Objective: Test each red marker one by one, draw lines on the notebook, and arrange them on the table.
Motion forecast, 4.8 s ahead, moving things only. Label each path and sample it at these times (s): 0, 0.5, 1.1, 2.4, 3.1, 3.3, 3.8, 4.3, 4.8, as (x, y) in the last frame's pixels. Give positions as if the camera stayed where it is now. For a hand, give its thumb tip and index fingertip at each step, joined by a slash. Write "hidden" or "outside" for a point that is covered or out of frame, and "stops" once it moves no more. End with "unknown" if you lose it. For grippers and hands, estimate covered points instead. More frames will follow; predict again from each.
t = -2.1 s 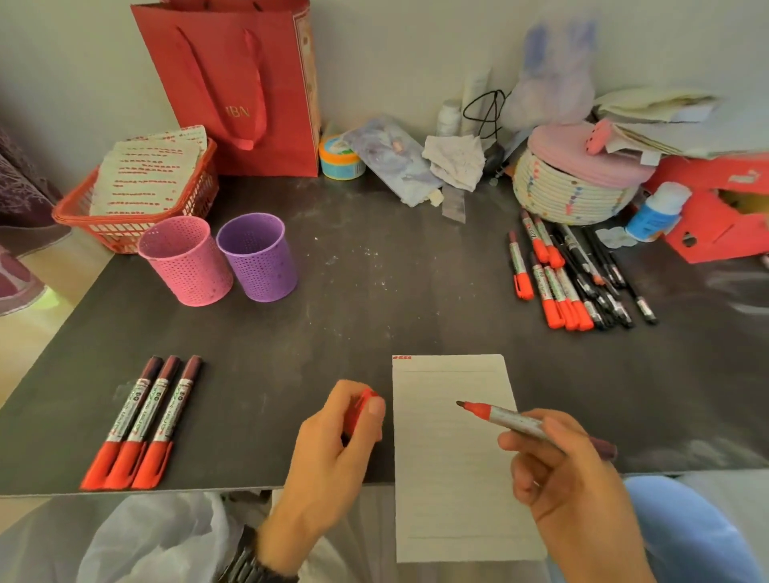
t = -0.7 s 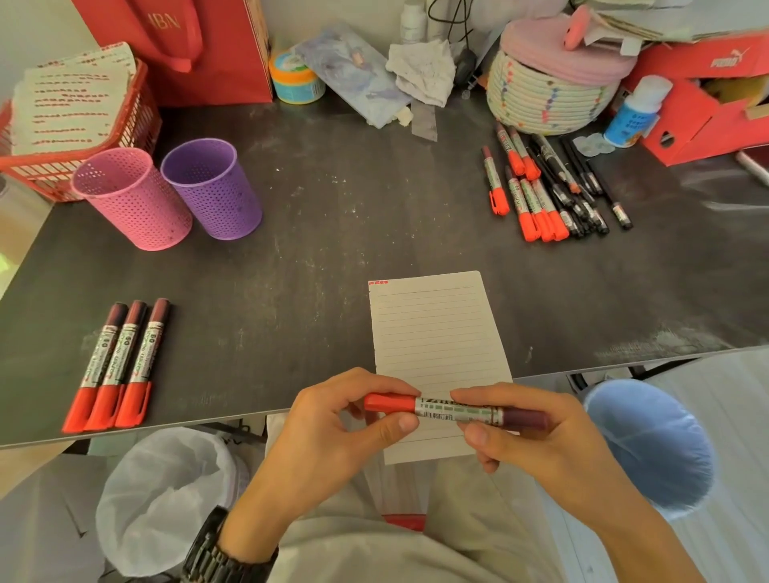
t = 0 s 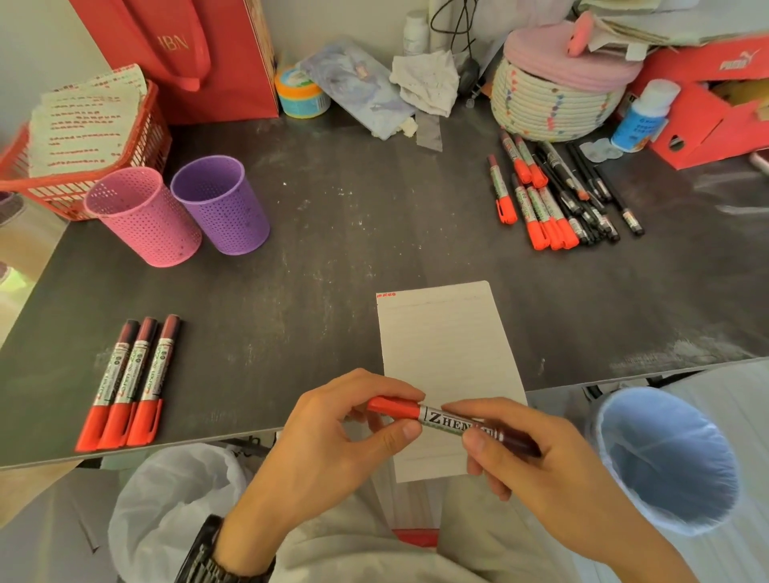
red marker: (452, 423) (406, 382) (411, 397) (192, 375) (196, 379) (195, 379) (193, 378) (191, 374) (181, 380)
left hand: (422, 427)/(423, 384) (343, 253)/(328, 319) (347, 280)/(329, 343) (67, 353)/(67, 335) (92, 364)/(108, 339) (97, 369)/(109, 342) (93, 365)/(110, 340) (92, 368)/(111, 337) (100, 367)/(111, 336)
right hand: (469, 438)/(447, 408) (423, 404)/(392, 384) (428, 415)/(409, 393) (182, 345)/(193, 317) (181, 340)/(202, 305) (181, 340)/(202, 306) (178, 340)/(199, 305) (174, 335)/(202, 294) (171, 343)/(189, 297)

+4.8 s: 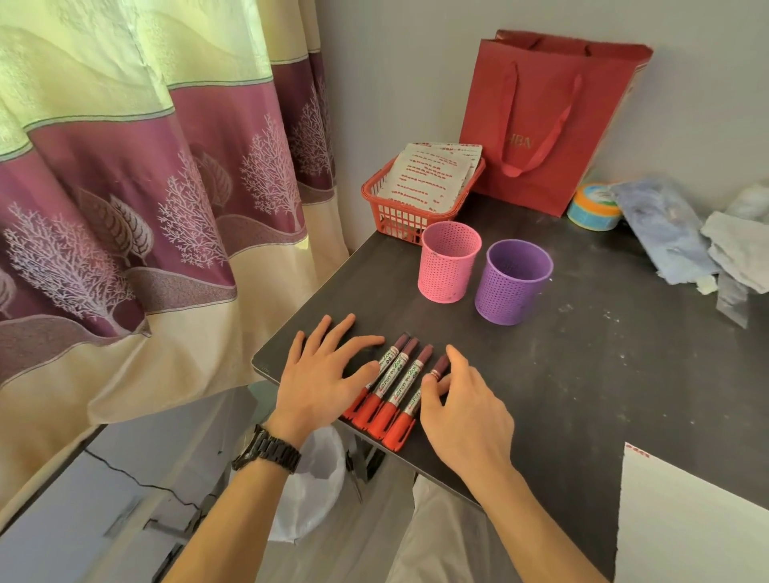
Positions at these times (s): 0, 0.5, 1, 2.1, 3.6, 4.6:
red marker: outside outside outside outside outside (748, 468)
left hand: (376, 359)/(382, 335) (390, 348)/(384, 331) (747, 445)/(757, 414) outside (672, 552)/(655, 519) (678, 544)/(652, 520)
right hand: (428, 371)/(450, 339) (623, 426)/(620, 405) outside outside outside/(753, 459) (696, 436)/(707, 464)

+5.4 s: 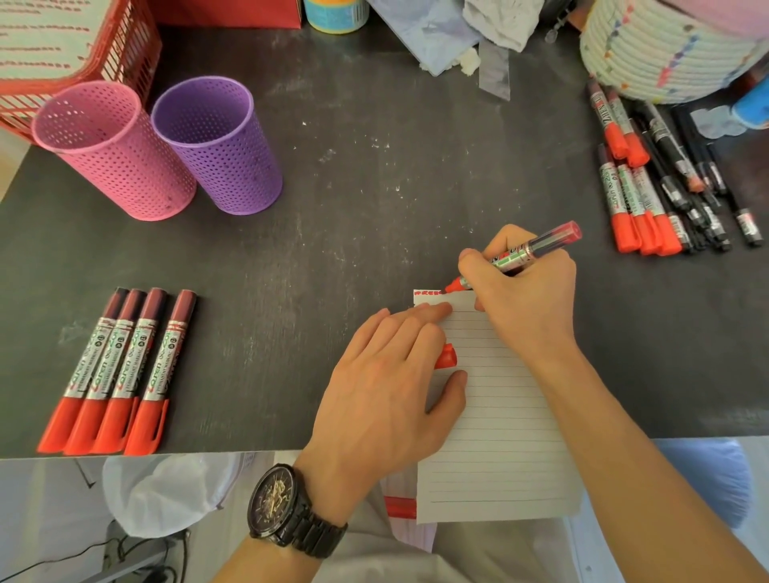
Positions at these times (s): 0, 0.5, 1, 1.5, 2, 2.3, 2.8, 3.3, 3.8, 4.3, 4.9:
red marker: (514, 257) (515, 258) (557, 246) (588, 356) (543, 407) (526, 450) (515, 425) (479, 499) (441, 450) (239, 384) (197, 372)
left hand: (461, 372)/(439, 361) (463, 371)/(440, 361) (463, 370)/(438, 365) (413, 339)/(426, 317) (471, 406)/(483, 357) (470, 441)/(480, 404) (483, 353)/(441, 175) (384, 300)/(375, 408) (392, 395)/(418, 381) outside/(52, 342) (21, 296)/(3, 266)
right hand: (469, 247)/(479, 272) (469, 251)/(477, 274) (502, 209)/(506, 234) (590, 345)/(560, 347) (555, 419)/(526, 395) (547, 475)/(512, 435) (545, 485)/(499, 438) (477, 502)/(477, 508) (475, 458)/(450, 436) (254, 325)/(278, 307) (193, 316)/(207, 282)

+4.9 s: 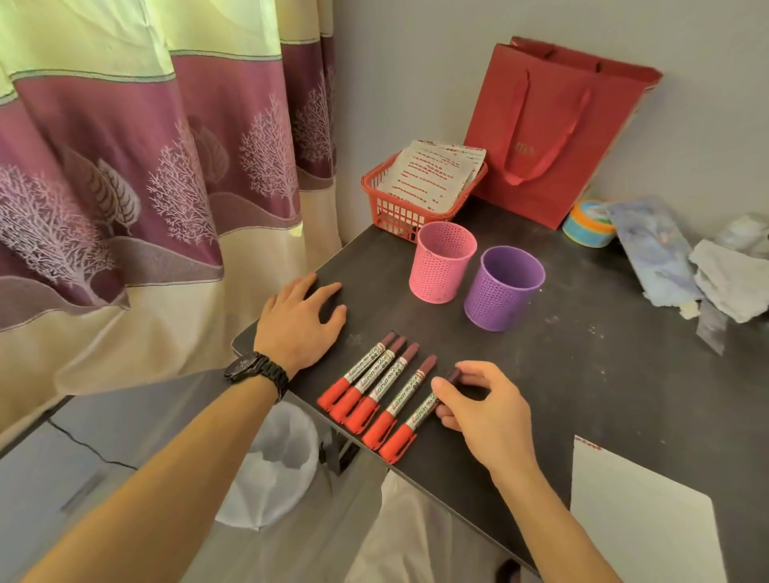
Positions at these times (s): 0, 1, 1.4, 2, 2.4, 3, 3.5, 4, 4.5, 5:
red marker: outside outside outside outside outside outside outside outside outside (739, 514)
left hand: (342, 305)/(336, 282) (344, 304)/(337, 283) (349, 302)/(342, 282) outside outside outside outside outside (654, 501)/(583, 508) outside/(608, 548)
right hand: (437, 376)/(455, 361) (445, 375)/(459, 356) (662, 485)/(671, 467) outside outside outside outside outside outside (683, 462)/(681, 489)

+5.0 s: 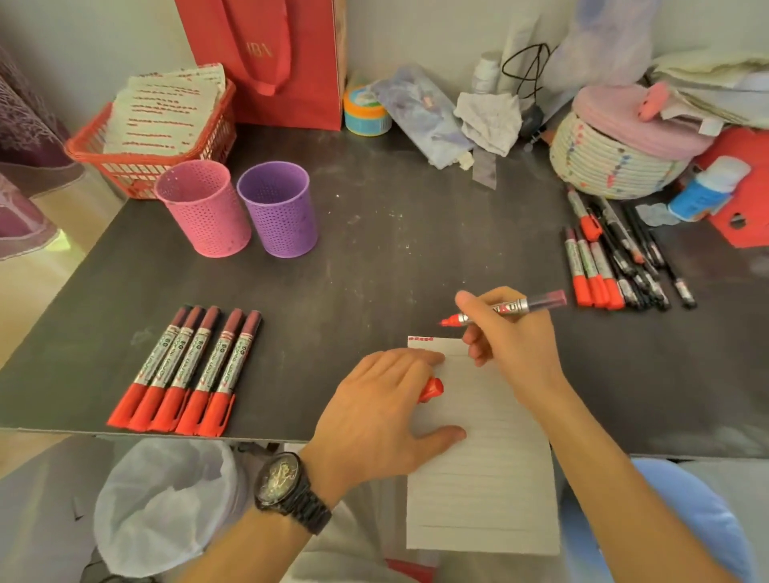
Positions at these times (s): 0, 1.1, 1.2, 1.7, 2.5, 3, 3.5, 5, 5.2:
red marker: (505, 309) (491, 314) (492, 315) (493, 315) (532, 303) (573, 386) (558, 386) (393, 462) (395, 484)
left hand: (466, 430)/(433, 389) (468, 417)/(431, 393) (468, 417)/(431, 393) (469, 417)/(432, 392) (466, 415)/(431, 392) (410, 349)/(416, 376) (450, 369)/(459, 345) (351, 325)/(330, 389) (348, 350)/(330, 415)
right hand: (457, 291)/(466, 313) (456, 307)/(461, 326) (455, 307)/(463, 327) (457, 307)/(462, 326) (501, 271)/(502, 302) (565, 368)/(557, 379) (564, 384)/(534, 380) (406, 488)/(392, 480) (410, 510)/(407, 505)

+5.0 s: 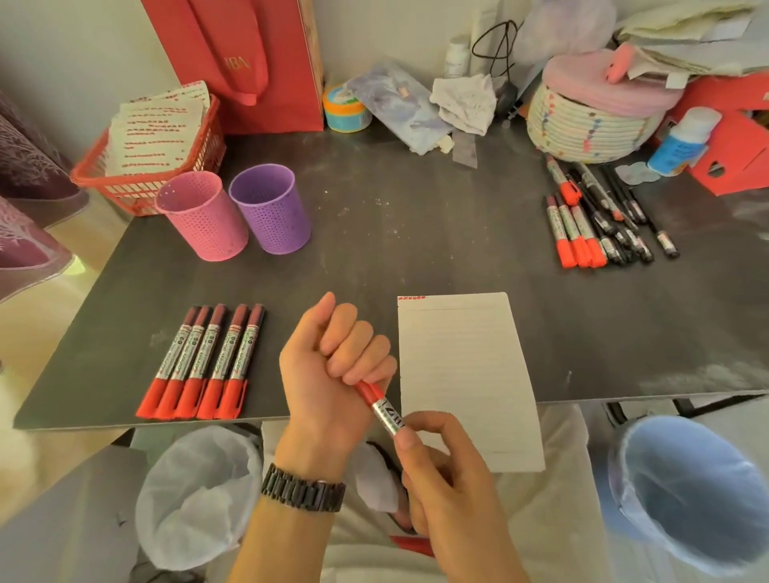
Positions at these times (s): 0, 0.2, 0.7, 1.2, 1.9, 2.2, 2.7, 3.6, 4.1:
red marker: (389, 416) (393, 436) (423, 455) (403, 361) (268, 359) (261, 362) (264, 362) (264, 348) (264, 348)
left hand: (341, 300)/(327, 357) (342, 324)/(330, 381) (390, 337)/(367, 399) (338, 341)/(362, 348) (136, 303)/(118, 287) (136, 302)/(117, 286) (135, 301)/(117, 286) (167, 278)/(158, 260) (543, 257)/(551, 232)
right hand: (400, 434)/(391, 433) (406, 452)/(405, 452) (440, 468)/(445, 492) (433, 345)/(418, 348) (264, 320)/(264, 303) (258, 321)/(253, 306) (258, 322)/(263, 299) (497, 304)/(490, 284) (546, 314)/(543, 296)

